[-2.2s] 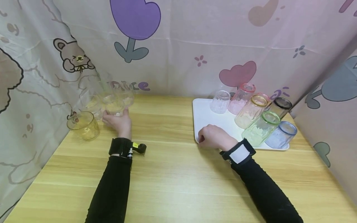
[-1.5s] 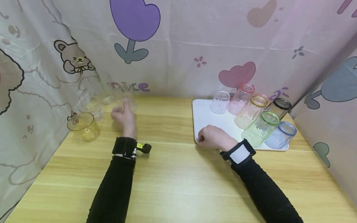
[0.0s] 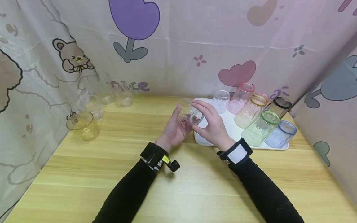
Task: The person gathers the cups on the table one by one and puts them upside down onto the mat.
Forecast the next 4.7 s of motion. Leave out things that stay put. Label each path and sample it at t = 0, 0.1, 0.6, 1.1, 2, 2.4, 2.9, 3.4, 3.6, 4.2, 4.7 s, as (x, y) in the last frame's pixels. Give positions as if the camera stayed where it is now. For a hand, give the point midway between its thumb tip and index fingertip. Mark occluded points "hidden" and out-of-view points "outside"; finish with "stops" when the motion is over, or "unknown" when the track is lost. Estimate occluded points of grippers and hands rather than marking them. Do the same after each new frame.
small clear glass: (191, 112) (191, 112) (201, 105) (218, 97) (223, 110) (221, 114) (222, 114) (226, 113) stops
left hand: (190, 107) (190, 107) (195, 113) (206, 133) (207, 146) (206, 145) (207, 145) (202, 136) (195, 123) (144, 90) (122, 88)
right hand: (195, 114) (196, 114) (208, 105) (225, 94) (229, 105) (229, 108) (229, 109) (223, 103) (217, 106) (202, 136) (202, 144)

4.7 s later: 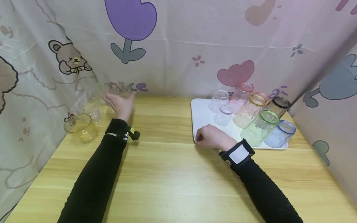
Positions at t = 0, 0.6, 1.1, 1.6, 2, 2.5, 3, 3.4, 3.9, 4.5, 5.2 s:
clear glass tumbler: (121, 92) (122, 93) (123, 92) (135, 93) (151, 94) (173, 100) (190, 108) (192, 110) (196, 109) (209, 103) (223, 123)
left hand: (120, 89) (121, 94) (122, 92) (134, 88) (150, 88) (170, 94) (186, 101) (189, 103) (192, 110) (187, 114) (173, 115)
right hand: (201, 145) (201, 146) (201, 146) (201, 146) (197, 132) (200, 110) (196, 112) (197, 114) (201, 112) (216, 103) (225, 115)

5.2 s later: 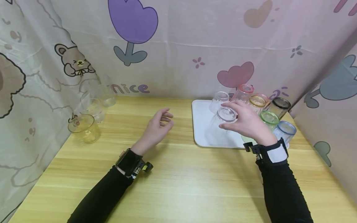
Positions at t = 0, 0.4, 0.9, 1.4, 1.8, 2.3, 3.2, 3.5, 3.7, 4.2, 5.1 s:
clear glass tumbler: (222, 123) (227, 128) (230, 131) (230, 132) (231, 131) (232, 130) stops
yellow glass: (84, 129) (84, 129) (84, 129) (84, 129) (84, 129) (84, 127) (85, 125) (94, 122) (103, 119) (122, 110) (158, 110)
left hand: (174, 115) (152, 113) (112, 109) (73, 107) (75, 117) (83, 122) (85, 121) (90, 118) (96, 116) (116, 106) (151, 106)
right hand: (225, 115) (229, 123) (235, 126) (237, 126) (235, 122) (213, 117) (203, 144) (204, 145) (204, 145) (205, 145) (193, 129)

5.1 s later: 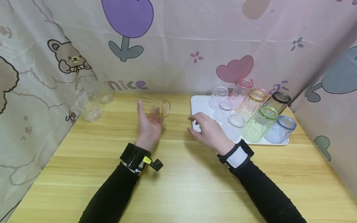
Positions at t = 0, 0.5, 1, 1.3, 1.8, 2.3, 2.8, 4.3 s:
yellow glass: (155, 107) (174, 113) (179, 118) (180, 118) (185, 113) (193, 98) (199, 87) (198, 95)
left hand: (148, 103) (166, 109) (174, 112) (176, 114) (176, 115) (134, 94) (86, 93) (85, 103)
right hand: (191, 125) (186, 118) (184, 121) (186, 122) (190, 116) (199, 98) (204, 82) (204, 88)

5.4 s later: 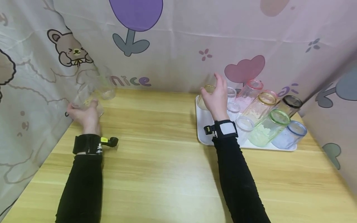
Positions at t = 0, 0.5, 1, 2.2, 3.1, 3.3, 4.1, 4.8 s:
short clear glass cup: (88, 101) (97, 99) (114, 94) (146, 93) (151, 97) (153, 97) (192, 93) (211, 98)
left hand: (83, 99) (81, 101) (103, 87) (138, 88) (144, 91) (147, 92) (162, 111) (163, 115)
right hand: (212, 79) (210, 75) (202, 77) (158, 95) (155, 101) (158, 99) (195, 84) (214, 87)

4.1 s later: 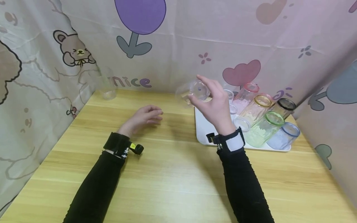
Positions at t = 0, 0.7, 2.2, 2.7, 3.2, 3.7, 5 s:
short clear glass cup: (193, 93) (210, 99) (208, 111) (207, 112) hidden hidden hidden
tall clear glass: (106, 84) (106, 84) (106, 84) (106, 84) (106, 84) (105, 82) (134, 79)
left hand: (162, 111) (163, 115) (160, 110) (114, 91) (105, 85) (101, 80) (128, 78)
right hand: (196, 85) (213, 88) (211, 103) (210, 94) (201, 93) (190, 100) (193, 92)

